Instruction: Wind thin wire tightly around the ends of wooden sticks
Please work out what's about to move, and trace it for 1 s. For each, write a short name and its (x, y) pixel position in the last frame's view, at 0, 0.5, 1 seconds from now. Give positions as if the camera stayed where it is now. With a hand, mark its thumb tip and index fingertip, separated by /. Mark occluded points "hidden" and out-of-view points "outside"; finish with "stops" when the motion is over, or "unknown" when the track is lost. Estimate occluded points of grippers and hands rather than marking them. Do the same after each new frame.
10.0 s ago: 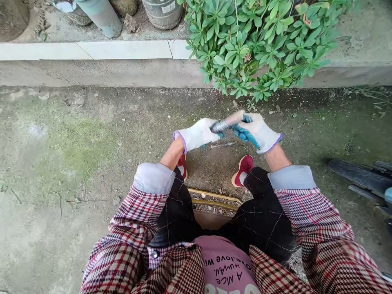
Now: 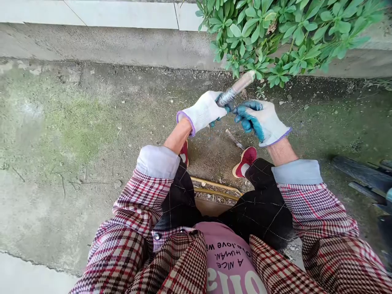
right hand: (232, 109)/(238, 114) (238, 119)/(238, 120) (224, 122)/(228, 125)

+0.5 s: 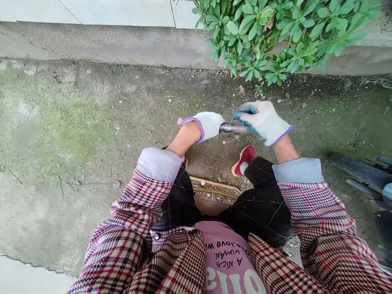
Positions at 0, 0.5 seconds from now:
right hand: (236, 117)/(236, 118) (222, 121)/(226, 124)

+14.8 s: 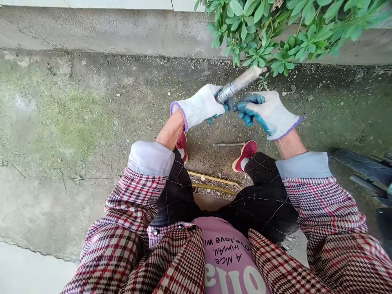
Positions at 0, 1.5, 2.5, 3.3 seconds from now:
thick wooden stick with wire coil: hidden (214, 78) (219, 76) (219, 71)
right hand: (233, 107)/(238, 110) (247, 124)/(250, 115) (239, 108)/(243, 113) (236, 105)/(235, 102)

